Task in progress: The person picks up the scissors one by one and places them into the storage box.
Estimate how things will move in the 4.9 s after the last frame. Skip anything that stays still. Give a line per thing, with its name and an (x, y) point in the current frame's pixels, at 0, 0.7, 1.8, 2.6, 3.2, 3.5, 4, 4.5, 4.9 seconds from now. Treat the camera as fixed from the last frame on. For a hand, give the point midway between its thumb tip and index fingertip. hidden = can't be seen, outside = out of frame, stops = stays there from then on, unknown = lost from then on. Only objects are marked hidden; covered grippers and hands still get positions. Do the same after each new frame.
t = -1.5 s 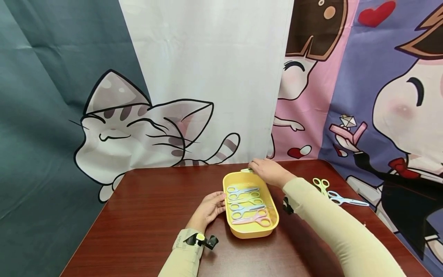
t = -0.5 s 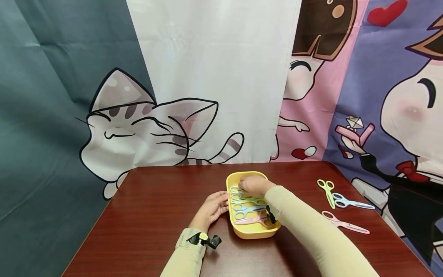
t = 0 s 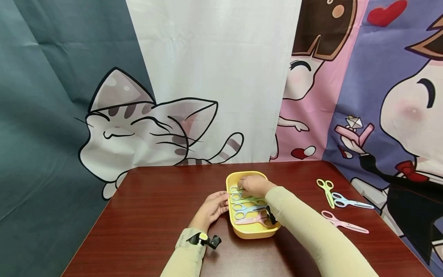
light blue scissors: (349, 202) (349, 202) (348, 203) (352, 205) (335, 185) (302, 176) (263, 177) (248, 192) (245, 197)
right hand: (240, 193) (257, 175) (353, 208) (359, 210) (337, 190) (306, 179) (268, 180) (252, 194) (248, 198)

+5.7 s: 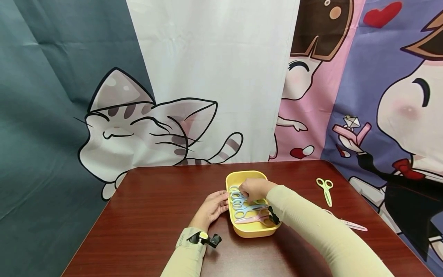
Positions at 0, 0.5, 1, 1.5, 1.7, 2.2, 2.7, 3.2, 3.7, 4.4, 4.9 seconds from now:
light green scissors: (327, 191) (327, 191) (327, 191) (327, 191) (327, 191) (330, 193) (328, 195) (314, 186) (280, 181) (246, 201) (246, 207)
right hand: (248, 201) (247, 200) (264, 180) (313, 180) (323, 187) (324, 194) (326, 195) (315, 184) (280, 179) (247, 205) (250, 210)

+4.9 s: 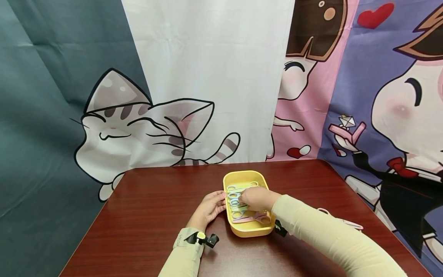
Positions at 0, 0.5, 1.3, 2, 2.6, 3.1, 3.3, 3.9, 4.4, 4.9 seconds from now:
light green scissors: (243, 207) (244, 207) (251, 212) stops
pink scissors: (340, 220) (340, 220) (340, 220) (340, 220) (336, 220) (334, 215) (326, 208) (280, 191) (253, 210) (247, 219)
right hand: (247, 209) (246, 208) (272, 188) (324, 208) (339, 223) (334, 218) (324, 210) (279, 195) (255, 212) (249, 220)

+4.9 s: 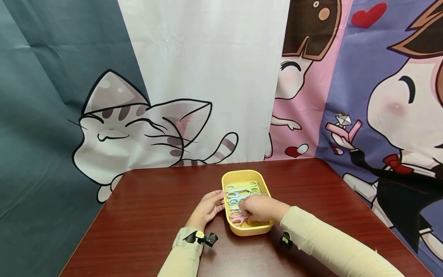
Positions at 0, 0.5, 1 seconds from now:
right hand: (248, 219) (248, 221) (256, 199)

